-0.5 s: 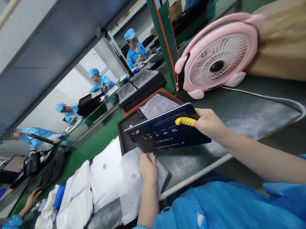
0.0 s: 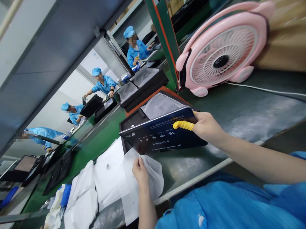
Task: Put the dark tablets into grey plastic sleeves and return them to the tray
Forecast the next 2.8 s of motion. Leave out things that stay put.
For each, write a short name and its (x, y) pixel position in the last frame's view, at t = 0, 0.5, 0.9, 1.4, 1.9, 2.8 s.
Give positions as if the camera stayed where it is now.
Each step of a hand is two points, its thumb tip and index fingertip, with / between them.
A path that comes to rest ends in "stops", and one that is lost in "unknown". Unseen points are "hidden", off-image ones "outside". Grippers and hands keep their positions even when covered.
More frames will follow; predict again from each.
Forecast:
dark tablet: (164, 132) (157, 149) (157, 161) (151, 152) (145, 143) (148, 149)
grey plastic sleeve: (141, 181) (137, 187) (123, 180) (137, 160) (142, 151) (151, 151)
left hand: (144, 161)/(144, 162) (121, 168)/(122, 171) (145, 164)/(145, 176) (163, 144)/(161, 153) (130, 143)/(126, 144) (130, 150)/(126, 144)
right hand: (174, 128)/(175, 122) (168, 144)/(167, 140) (160, 145)/(160, 143) unknown

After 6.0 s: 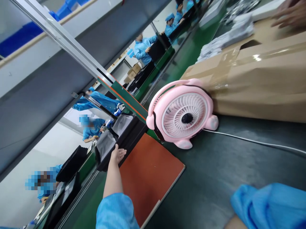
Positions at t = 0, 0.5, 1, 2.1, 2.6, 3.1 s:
left hand: (117, 143)/(122, 148) (129, 151)/(129, 149) outside outside outside outside

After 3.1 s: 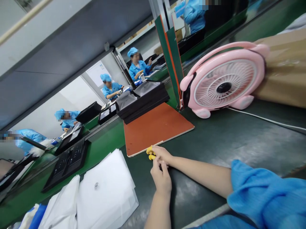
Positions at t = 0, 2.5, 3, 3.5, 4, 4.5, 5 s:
black tray: hidden (117, 158) (138, 150) (158, 143) (154, 141) stops
dark tablet: hidden (126, 146) (145, 135) (163, 124) (163, 122) stops
dark tablet: hidden (105, 149) (121, 144) (135, 139) stops
grey plastic sleeve: (106, 191) (106, 191) (106, 191) (106, 191) (106, 191) (114, 191) (143, 190)
left hand: (162, 161)/(161, 157) (135, 172)/(134, 171) unknown

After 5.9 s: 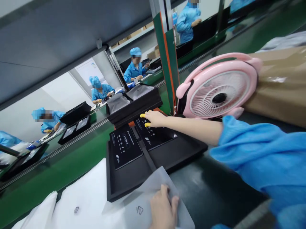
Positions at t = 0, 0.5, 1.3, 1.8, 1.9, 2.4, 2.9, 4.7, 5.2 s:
dark tablet: (155, 132) (151, 131) (198, 136) (190, 183) (188, 192) (165, 199) (142, 210) (154, 171) (157, 152)
grey plastic sleeve: (143, 207) (141, 202) (145, 223) outside outside (112, 224) (136, 218) (150, 168) (156, 151)
left hand: (172, 198)/(171, 195) (177, 197)/(172, 188) (167, 187)/(167, 190) (139, 193)/(140, 205) (134, 194)/(135, 205) (146, 216)/outside (163, 183)/(161, 192) (115, 166)/(114, 160) unknown
right hand: (146, 125)/(142, 118) (135, 114)/(138, 112) (233, 118)/(229, 111) unknown

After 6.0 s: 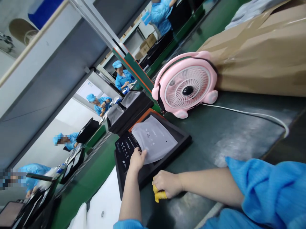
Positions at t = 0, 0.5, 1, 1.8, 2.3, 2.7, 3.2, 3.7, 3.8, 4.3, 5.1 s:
dark tablet: (126, 151) (126, 151) (126, 151) (126, 151) (130, 152) (131, 151) (115, 159) (126, 146) (132, 155) (141, 187) (139, 192)
grey plastic sleeve: (105, 210) (105, 210) (105, 210) (105, 210) (105, 210) (105, 210) outside outside outside outside outside
left hand: (145, 151)/(141, 149) (155, 155)/(141, 146) (143, 139)/(142, 141) (119, 194)/(115, 189) (117, 192)/(116, 193) (115, 195)/(116, 195) (111, 196)/(113, 196) (114, 201)/(116, 208) (135, 199)/(137, 209) unknown
right hand: (154, 199)/(157, 198) (153, 194)/(155, 196) (153, 193)/(154, 195) (152, 194)/(151, 192) (119, 145)/(118, 140) (117, 139)/(120, 138) (105, 154)/(105, 145) (131, 136)/(138, 130) (141, 149)/(147, 139) (149, 183)/(155, 175) (148, 181)/(151, 174)

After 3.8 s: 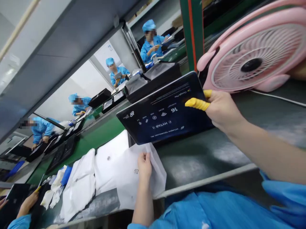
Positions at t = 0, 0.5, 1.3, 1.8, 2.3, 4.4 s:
dark tablet: (165, 113) (163, 142) (157, 146) (145, 162) (151, 151) hidden
grey plastic sleeve: (140, 175) (136, 167) (131, 155) (151, 161) (154, 157) hidden
right hand: (184, 104)/(187, 101) (174, 139)/(177, 137) (168, 140)/(169, 137) (157, 153)/(160, 153) (155, 138)/(156, 135) (173, 103)/(163, 102)

